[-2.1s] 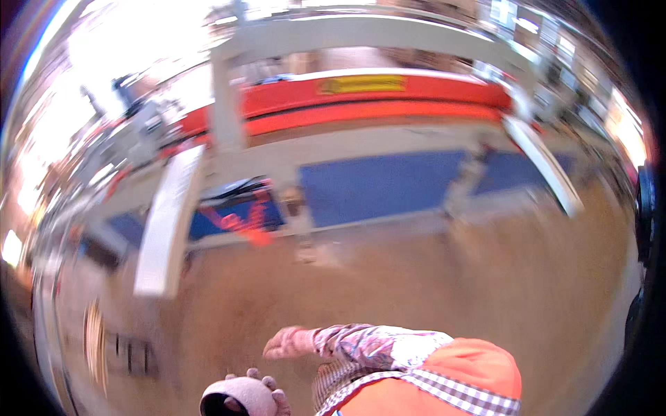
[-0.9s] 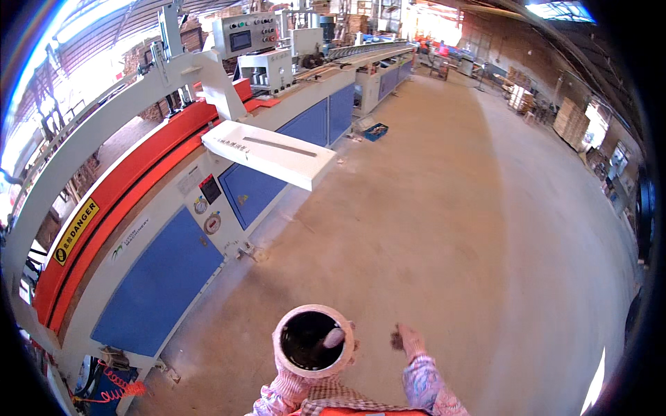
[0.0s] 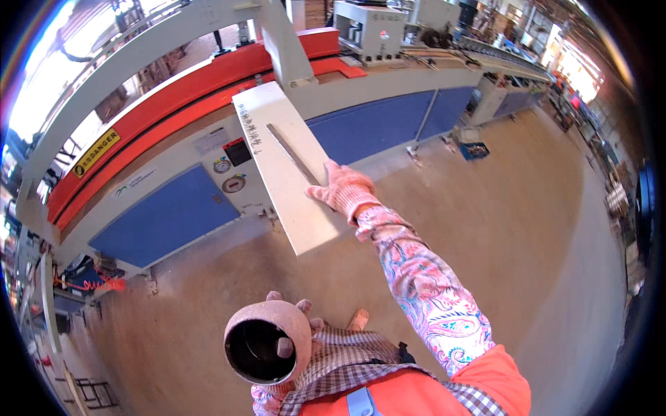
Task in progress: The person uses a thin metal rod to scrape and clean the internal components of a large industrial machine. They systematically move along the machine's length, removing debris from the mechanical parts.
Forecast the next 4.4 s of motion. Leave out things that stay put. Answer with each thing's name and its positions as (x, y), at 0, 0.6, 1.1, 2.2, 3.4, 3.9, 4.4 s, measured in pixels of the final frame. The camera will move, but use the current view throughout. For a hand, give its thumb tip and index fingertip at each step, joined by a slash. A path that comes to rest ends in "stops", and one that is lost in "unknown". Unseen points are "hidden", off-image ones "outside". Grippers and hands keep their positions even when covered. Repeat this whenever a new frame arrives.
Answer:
pinkish round cup with dark interior: (267, 342) (267, 228) (293, 193) (301, 196) (301, 196) (301, 196) hidden
thin flat metal rod: (296, 159) (296, 159) (296, 159) (417, 280) (527, 177) (516, 155) (473, 87)
left hand: (244, 325)/(272, 294) (231, 248)/(263, 220) (262, 208)/(263, 202) (340, 311)/(332, 302) (534, 170)/(531, 174) (506, 133)/(504, 137) (458, 69)/(458, 72)
right hand: (310, 190)/(333, 166) (298, 276)/(287, 192) (312, 223)/(319, 166) (424, 298)/(420, 309) (528, 200)/(535, 190) (531, 167)/(526, 159) (497, 94)/(491, 85)

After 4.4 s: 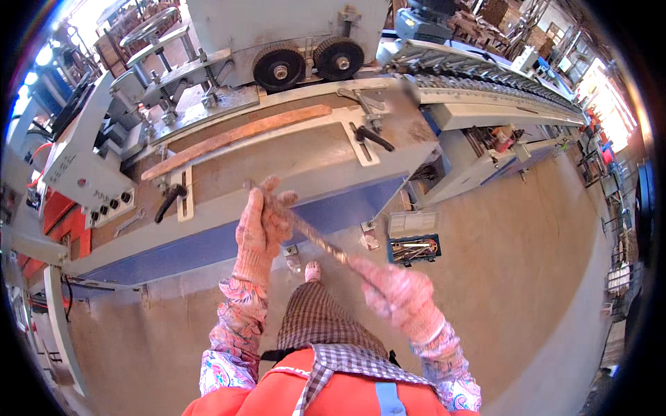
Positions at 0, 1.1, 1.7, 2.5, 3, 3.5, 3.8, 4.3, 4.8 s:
thin flat metal rod: (315, 237) (285, 90) (271, 99) (283, 96) (305, 100) (564, 215) (582, 245) (588, 175) (564, 135)
left hand: (254, 195)/(276, 191) (256, 178)/(261, 183) (252, 178)/(258, 182) (248, 180)/(255, 183) (248, 176)/(252, 177) (418, 212)/(415, 201) (460, 219)/(457, 205) (513, 157)/(509, 149) (506, 133)/(500, 130)
right hand: (370, 291)/(357, 259) (311, 148)/(309, 137) (291, 169)/(292, 147) (289, 155)/(294, 138) (321, 151)/(316, 151) (543, 272)/(530, 261) (561, 292)/(554, 277) (581, 216)/(575, 211) (569, 165)/(564, 160)

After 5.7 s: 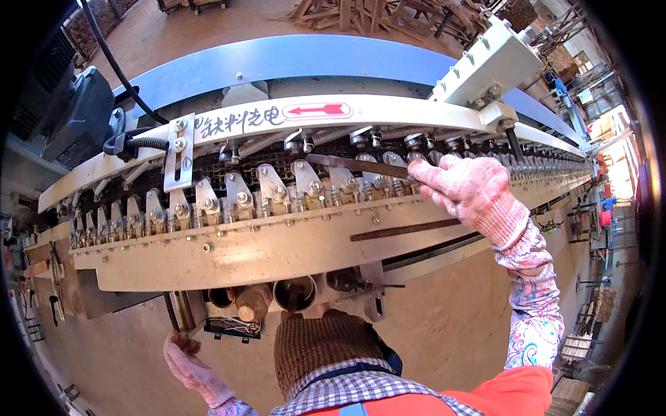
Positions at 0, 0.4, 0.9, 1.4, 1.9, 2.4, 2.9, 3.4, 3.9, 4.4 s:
thin flat metal rod: (364, 166) (383, 147) (365, 143) (392, 154) (368, 172) (320, 158) (249, 169) (251, 165) (147, 192) (150, 184)
left hand: (167, 346)/(171, 332) (154, 320)/(162, 307) (160, 315)/(165, 301) (160, 319)/(167, 303) (164, 334)/(171, 318) (158, 328)/(166, 314) (151, 319)/(161, 305) (149, 321)/(160, 305) (144, 321)/(152, 308) (144, 285)/(143, 276)
right hand: (429, 189)/(421, 177) (465, 163)/(442, 143) (439, 158)/(414, 136) (460, 194)/(444, 169) (460, 204)/(437, 177) (401, 168)/(375, 150) (326, 185)/(297, 166) (315, 184)/(296, 164) (195, 208)/(174, 185) (194, 201)/(179, 178)

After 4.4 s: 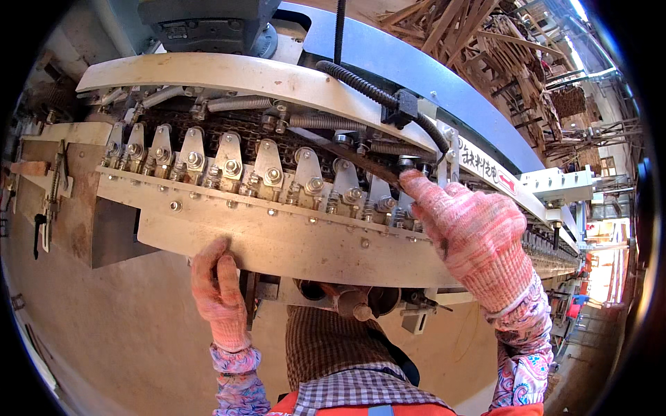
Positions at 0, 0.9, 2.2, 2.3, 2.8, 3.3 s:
thin flat metal rod: (348, 155) (360, 157) (269, 135) (249, 135) (199, 127) (193, 133)
left hand: (222, 258)/(222, 245) (234, 258)/(225, 240) (246, 255)/(230, 235) stops
right hand: (429, 211)/(418, 180) (444, 210)/(421, 175) (365, 168)/(345, 138) (352, 172)/(330, 138) (268, 163)/(260, 138) (252, 165)/(250, 140)

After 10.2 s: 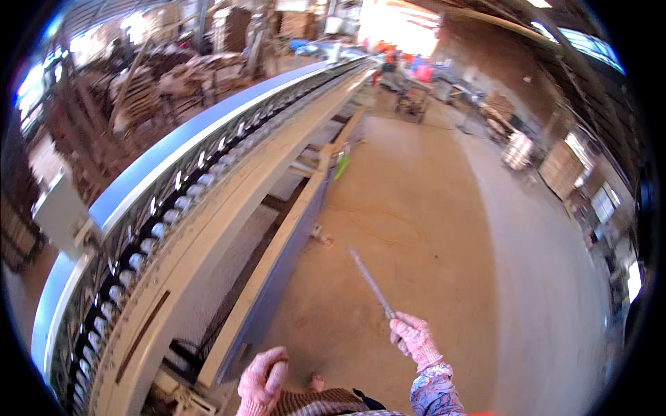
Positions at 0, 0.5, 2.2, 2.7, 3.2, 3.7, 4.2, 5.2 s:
thin flat metal rod: (373, 285) (352, 221) (149, 227) (133, 222) (127, 220) (129, 221) (159, 246) (220, 168)
left hand: (280, 367)/(282, 356) (241, 293)/(232, 281) (136, 291)/(126, 288) (132, 291)/(127, 286) (133, 288)/(126, 282) (132, 294)/(125, 292) (128, 299)/(123, 297) (124, 299)/(118, 297)
right hand: (395, 321)/(391, 317) (379, 255)/(375, 250) (179, 209)/(169, 210) (164, 204)/(163, 200) (153, 198)/(152, 192) (151, 194)/(150, 186) (200, 216)/(189, 220) (251, 155)/(245, 151)

